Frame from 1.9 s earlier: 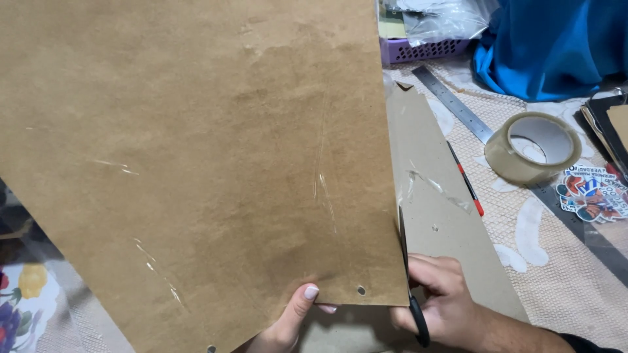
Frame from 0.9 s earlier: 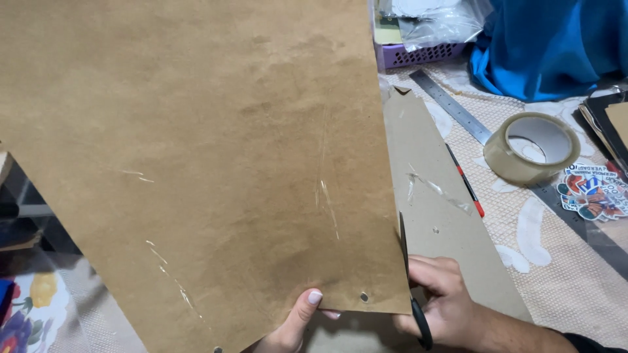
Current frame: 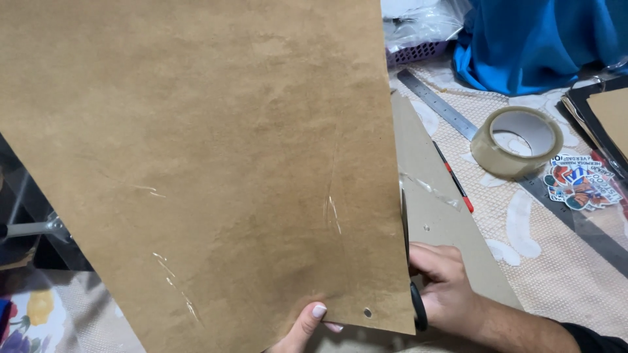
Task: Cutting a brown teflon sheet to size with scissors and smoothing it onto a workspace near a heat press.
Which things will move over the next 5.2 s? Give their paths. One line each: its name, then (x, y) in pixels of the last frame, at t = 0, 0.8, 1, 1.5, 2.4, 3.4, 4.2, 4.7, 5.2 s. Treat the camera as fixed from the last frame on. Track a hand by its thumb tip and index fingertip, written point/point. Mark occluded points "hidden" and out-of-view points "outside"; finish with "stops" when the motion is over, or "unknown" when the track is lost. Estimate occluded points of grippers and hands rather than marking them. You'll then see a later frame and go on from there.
brown glossy teflon sheet: (226, 157) (225, 155) (225, 155) (252, 152) (253, 152) (256, 152) (276, 153) (276, 153) (283, 155)
black-handled scissors: (410, 267) (408, 264) (408, 264) (428, 251) (428, 247) (429, 248) (446, 230) (445, 229) (453, 229)
left hand: (321, 306)/(334, 332) (320, 306)/(332, 332) (320, 307)/(333, 332) (333, 313)/(342, 339) (334, 312)/(342, 341) (333, 311)/(342, 338) (340, 318)/(347, 344) stops
right hand: (378, 291)/(405, 280) (376, 286)/(398, 274) (377, 287)/(405, 279) (395, 265)/(425, 268) (389, 267)/(421, 269) (390, 270)/(422, 265) (404, 250)/(444, 255) stops

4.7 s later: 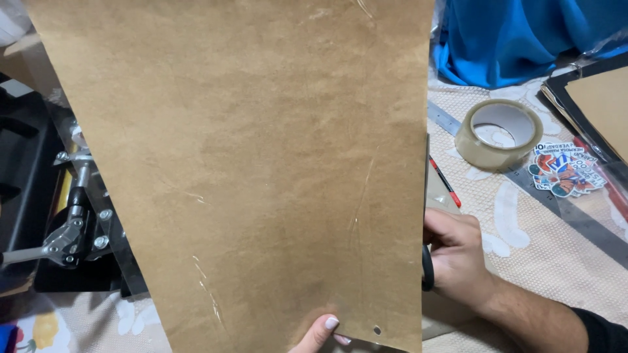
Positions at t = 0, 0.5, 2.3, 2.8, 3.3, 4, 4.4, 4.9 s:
brown glossy teflon sheet: (263, 162) (270, 163) (287, 162) (296, 162) (304, 163) (306, 165) (312, 165) (327, 166)
black-handled scissors: (426, 226) (433, 225) (439, 208) (450, 197) (449, 195) (451, 194) (458, 186) (474, 173)
right hand: (388, 246)/(425, 251) (390, 249)/(427, 250) (397, 230)/(419, 229) (404, 218)/(420, 214) (407, 215)/(423, 216) (406, 212)/(421, 210) (408, 212)/(422, 202) (420, 197)/(431, 180)

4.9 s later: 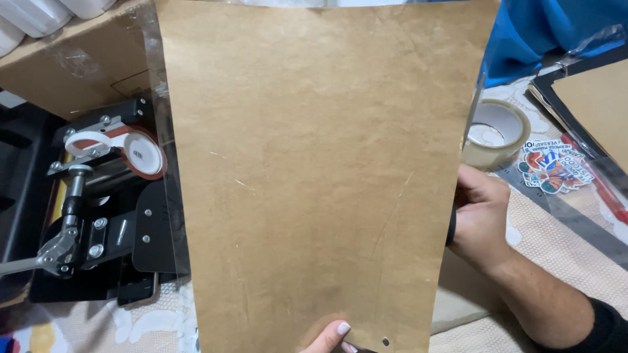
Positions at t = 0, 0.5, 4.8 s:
black-handled scissors: (460, 172) (460, 169) (497, 132)
right hand: (409, 197)/(419, 180) (407, 194)/(419, 174) (457, 142)/(464, 146)

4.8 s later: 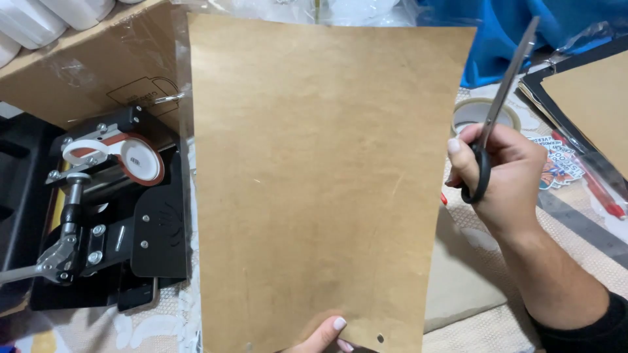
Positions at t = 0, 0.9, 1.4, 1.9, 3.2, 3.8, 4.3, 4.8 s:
brown glossy teflon sheet: (319, 181) (314, 261) (314, 261) (314, 261) (314, 261) (314, 261) (312, 265) (281, 280)
black-handled scissors: (488, 130) (408, 267) (384, 297) (375, 285) (467, 249) (469, 243) (457, 270) (435, 224)
left hand: (341, 316)/(341, 345) outside (316, 291)/(311, 281) (331, 317)/(331, 308) (392, 197)/(420, 193) (372, 179)/(395, 156) outside/(384, 295) outside
right hand: (448, 141)/(456, 145) (406, 273)/(413, 257) (413, 297)/(384, 282) (403, 286)/(369, 273) (453, 263)/(458, 244) (458, 263)/(466, 250) (443, 277)/(446, 283) (428, 217)/(418, 235)

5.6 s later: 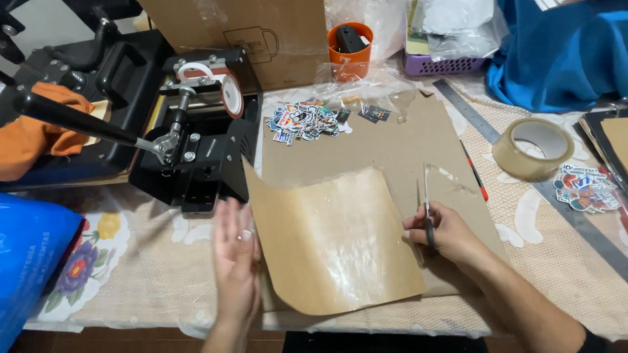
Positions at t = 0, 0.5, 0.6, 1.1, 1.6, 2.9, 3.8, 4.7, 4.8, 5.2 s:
brown glossy teflon sheet: (334, 243) (319, 227) (322, 219) (282, 180) (247, 133) (263, 148) (263, 142) (254, 135) stops
black-handled scissors: (428, 214) (433, 213) (437, 213) (486, 189) (500, 137) (426, 230) stops
left hand: (247, 237)/(220, 206) (313, 297)/(317, 269) (335, 285)/(325, 268) (325, 260)/(322, 245) (327, 197)/(345, 218) (326, 216)/(344, 234) (327, 214)/(343, 232) stops
right hand: (406, 234)/(421, 221) (406, 228)/(423, 221) (410, 227)/(427, 220) (436, 203)/(466, 197) (458, 155)/(464, 140) (400, 234)/(413, 233) (397, 234)/(412, 234) (398, 235)/(413, 237) (398, 236)/(413, 237) (395, 236)/(411, 231)

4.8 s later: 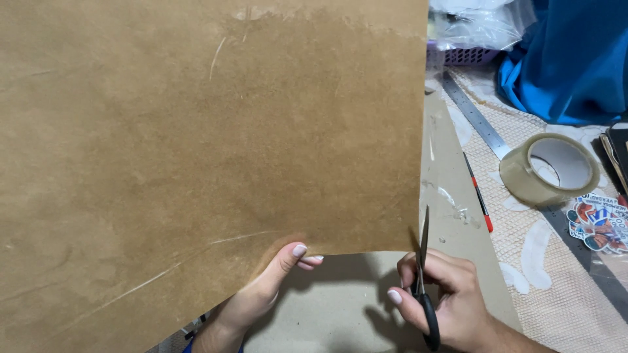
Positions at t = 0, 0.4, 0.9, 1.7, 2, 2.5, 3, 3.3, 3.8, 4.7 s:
brown glossy teflon sheet: (206, 137) (208, 137) (197, 137) (204, 138) (203, 136) (200, 136) (196, 137) stops
left hand: (300, 245)/(317, 267) (296, 246)/(316, 267) (287, 242)/(310, 263) (296, 247)/(314, 267) stops
right hand: (390, 288)/(409, 288) (389, 294)/(408, 283) (390, 308)/(406, 277) (389, 304)/(408, 288) (389, 302)/(408, 288) (386, 299)/(413, 291) (390, 308)/(409, 290) (383, 308)/(408, 297) stops

